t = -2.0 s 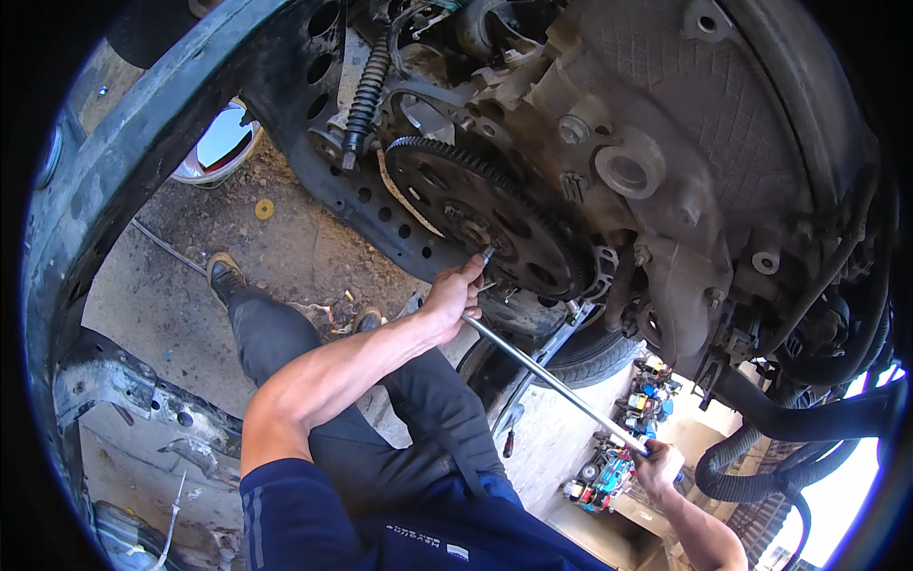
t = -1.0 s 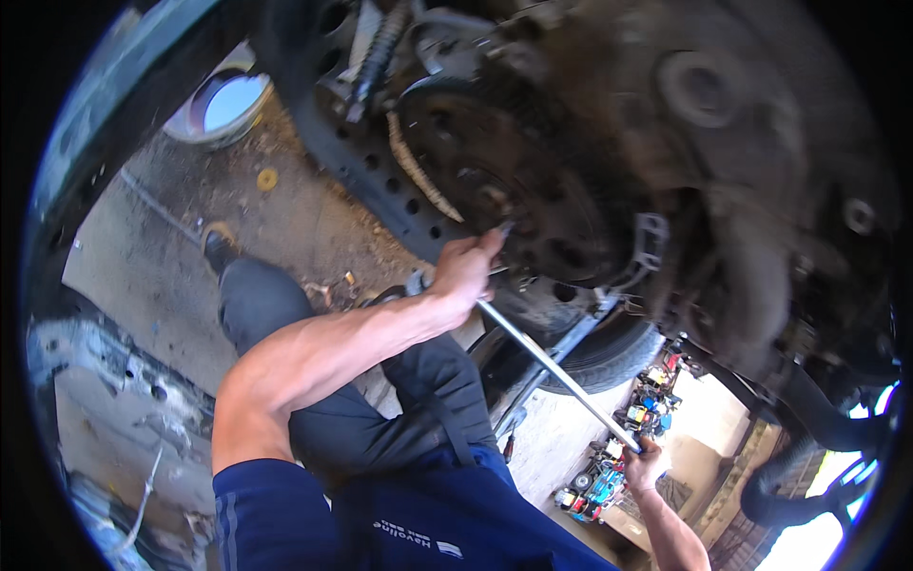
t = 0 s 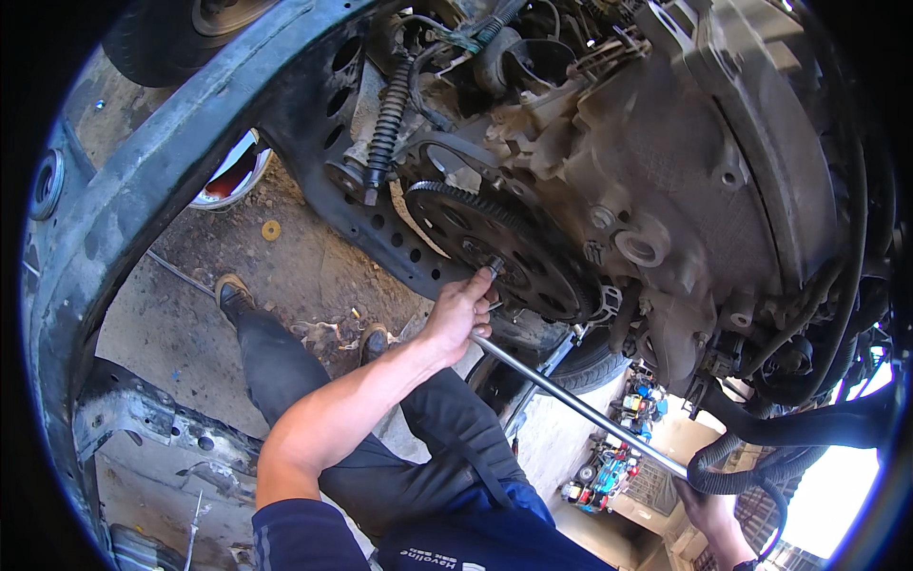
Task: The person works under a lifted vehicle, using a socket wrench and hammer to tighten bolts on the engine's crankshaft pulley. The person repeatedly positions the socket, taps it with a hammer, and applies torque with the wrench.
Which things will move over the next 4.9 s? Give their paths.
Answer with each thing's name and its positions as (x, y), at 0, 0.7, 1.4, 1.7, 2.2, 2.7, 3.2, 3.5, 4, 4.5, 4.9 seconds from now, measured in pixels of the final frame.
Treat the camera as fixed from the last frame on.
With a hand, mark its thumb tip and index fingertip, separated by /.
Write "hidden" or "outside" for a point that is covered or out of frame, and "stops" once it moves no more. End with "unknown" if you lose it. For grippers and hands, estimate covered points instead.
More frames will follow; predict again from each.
long L-shaped steel socket wrench: (564, 397) (529, 370) (542, 389) (570, 401) (570, 402) (566, 401) (558, 396) (559, 397) (552, 401) (545, 386) (534, 375)
left hand: (488, 268)/(492, 297) (490, 269)/(491, 297) (482, 271)/(482, 301) (478, 264)/(484, 293) (483, 267)/(483, 293) (482, 264)/(478, 293) (480, 262)/(477, 291) (487, 265)/(487, 292) (470, 273)/(478, 292) (479, 272)/(483, 293) (481, 267)/(480, 293)
right hand: (678, 485)/(687, 479) (574, 412)/(585, 414) (613, 453)/(629, 457) (687, 503)/(700, 490) (701, 499)/(701, 493) (688, 487)/(693, 494) (663, 478)/(674, 476) (666, 483)/(674, 484) (662, 502)/(679, 489) (633, 460)/(645, 458) (606, 435)/(612, 440)

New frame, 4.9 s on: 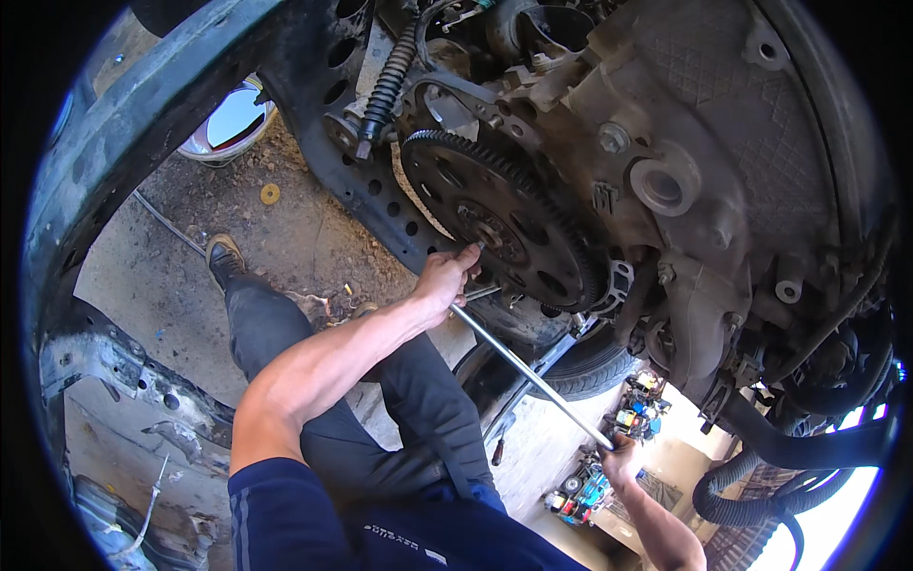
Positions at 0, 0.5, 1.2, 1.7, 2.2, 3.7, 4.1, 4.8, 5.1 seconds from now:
long L-shaped steel socket wrench: (526, 371) (523, 367) (519, 369) (534, 384) (518, 364) (504, 352) (544, 403) (543, 385) (526, 375)
left hand: (479, 243)/(475, 272) (479, 242)/(476, 270) (474, 247)/(477, 274) (462, 223)/(469, 254) (471, 228)/(472, 260) (467, 225)/(465, 251) (501, 269)/(499, 299) stops
right hand: (598, 445)/(604, 452) (594, 440)/(600, 445) (585, 443)/(594, 447) (663, 506)/(684, 505) (593, 445)/(602, 442) (560, 420)/(568, 424) (629, 497)/(643, 506) (603, 447)/(616, 452) (562, 415)/(572, 426)

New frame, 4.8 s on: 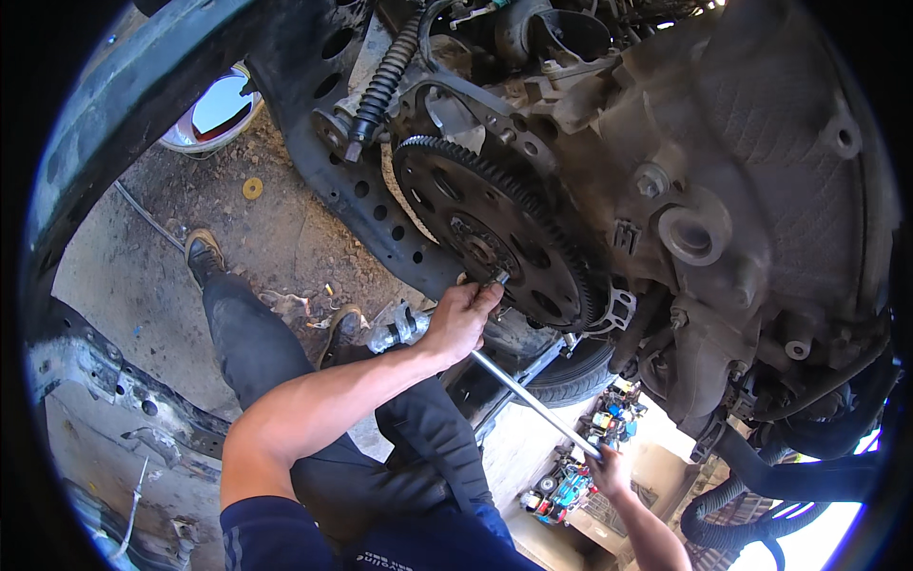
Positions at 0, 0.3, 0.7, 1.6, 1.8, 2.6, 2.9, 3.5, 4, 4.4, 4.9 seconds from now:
long L-shaped steel socket wrench: (528, 398) (510, 387) (506, 383) (513, 399) (527, 411) (516, 390) (516, 389) (515, 404) (523, 404) (502, 377) (501, 377)
left hand: (499, 282)/(494, 312) (498, 282)/(491, 310) (498, 279)/(489, 300) (486, 282)/(478, 308) (482, 277)/(481, 303) (485, 270)/(486, 295) (487, 267)/(482, 294) (467, 272)/(465, 300) (469, 260)/(465, 290) (473, 262)/(465, 284) (471, 259)/(465, 277)
right hand: (585, 458)/(597, 463) (543, 424)/(554, 436) (538, 421)/(547, 431) (565, 459)/(574, 464) (610, 499)/(625, 502) (582, 458)/(585, 466) (577, 460)/(584, 464) (598, 480)/(610, 484) (614, 498)/(631, 502) (554, 437)/(559, 438) (557, 438)/(562, 445)

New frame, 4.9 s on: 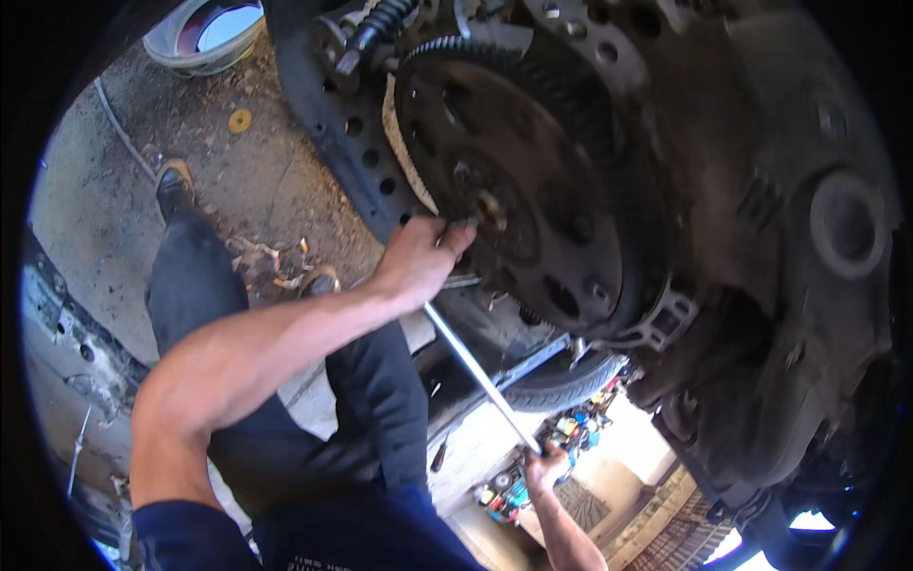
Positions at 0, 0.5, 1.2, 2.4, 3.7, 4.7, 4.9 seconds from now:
long L-shaped steel socket wrench: (479, 375) (487, 392) (486, 392) (501, 420) (481, 385) (471, 369) (465, 361)
left hand: (469, 229)/(457, 251) (447, 210)/(438, 250) (459, 200)/(438, 237) (452, 188)/(443, 229) (456, 190)/(434, 234) (470, 203)/(454, 218) (469, 200)/(455, 219)
right hand: (529, 450)/(533, 458) (574, 507)/(589, 517) (567, 509)/(574, 514) outside (554, 495)/(566, 504) (506, 431)/(517, 444) (500, 423)/(508, 434)

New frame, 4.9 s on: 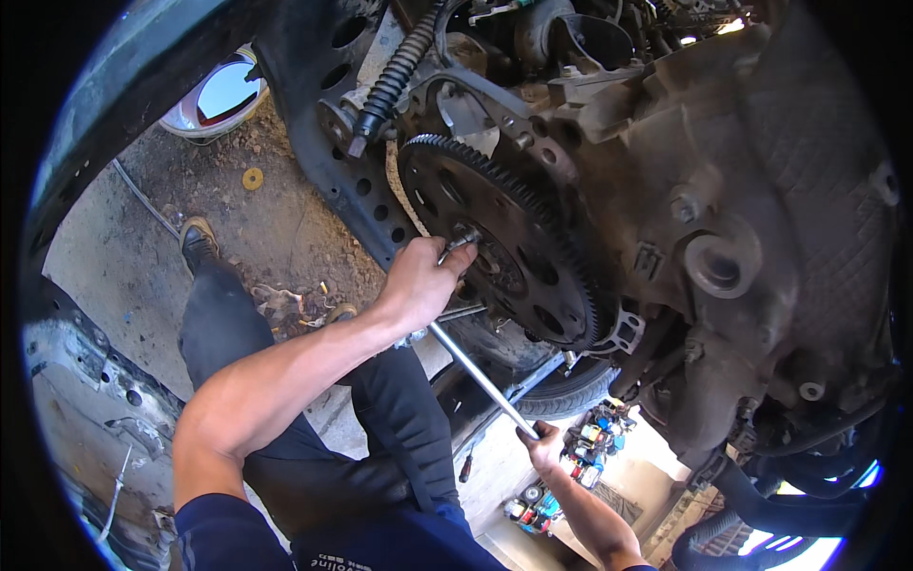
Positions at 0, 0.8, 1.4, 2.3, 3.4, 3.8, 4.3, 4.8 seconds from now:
long L-shaped steel socket wrench: (481, 378) (478, 368) (546, 431) (524, 420) (547, 461) (540, 430) (493, 384) (489, 386)
left hand: (469, 248)/(460, 262) (473, 241)/(459, 251) (486, 248)/(484, 282) (474, 241)/(462, 275) (478, 276)/(475, 300) (489, 267)/(483, 288) (473, 248)/(455, 257) (470, 247)/(454, 255)
right hand: (518, 430)/(526, 440) (519, 427)/(525, 435) (641, 538)/(651, 527) (610, 507)/(611, 504) (633, 558)/(648, 558) (627, 520)/(633, 510) (545, 451)/(548, 451) (542, 450)/(547, 453)

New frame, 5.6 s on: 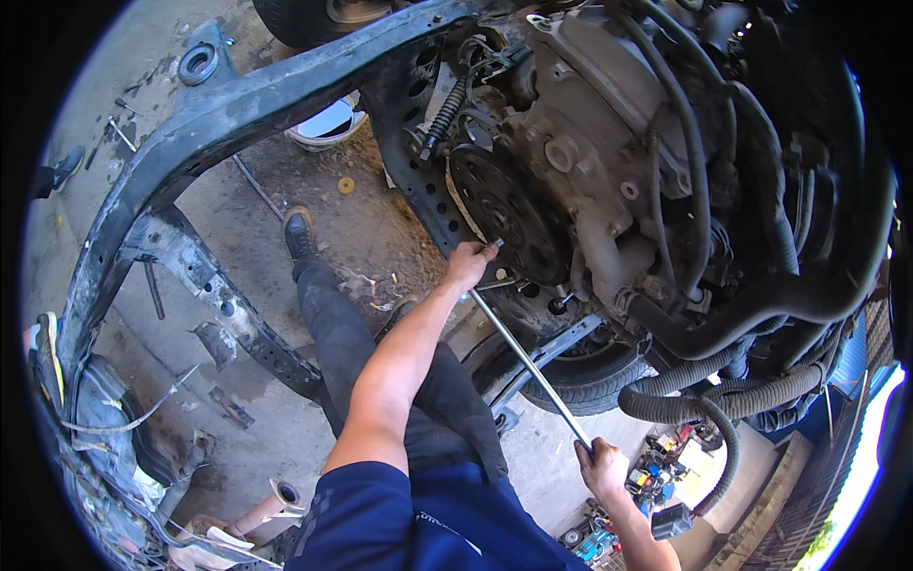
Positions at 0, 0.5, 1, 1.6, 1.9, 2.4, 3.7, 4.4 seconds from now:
long L-shaped steel socket wrench: (525, 360) (554, 361) (552, 359) (547, 361) (545, 357) (535, 368) (527, 353) (541, 349)
left hand: (498, 244)/(492, 253) (511, 242)/(512, 260) (514, 240)/(511, 259) (512, 241)/(510, 255) (513, 244)/(511, 261) (500, 254)/(502, 272) (505, 245)/(498, 255) (554, 345)/(546, 335)
right hand: (579, 445)/(595, 458) (633, 469)/(651, 473) (633, 462)/(642, 449) (631, 466)/(634, 465) (623, 468)/(631, 459) (616, 474)/(634, 473) (576, 433)/(586, 446) (600, 433)/(611, 441)

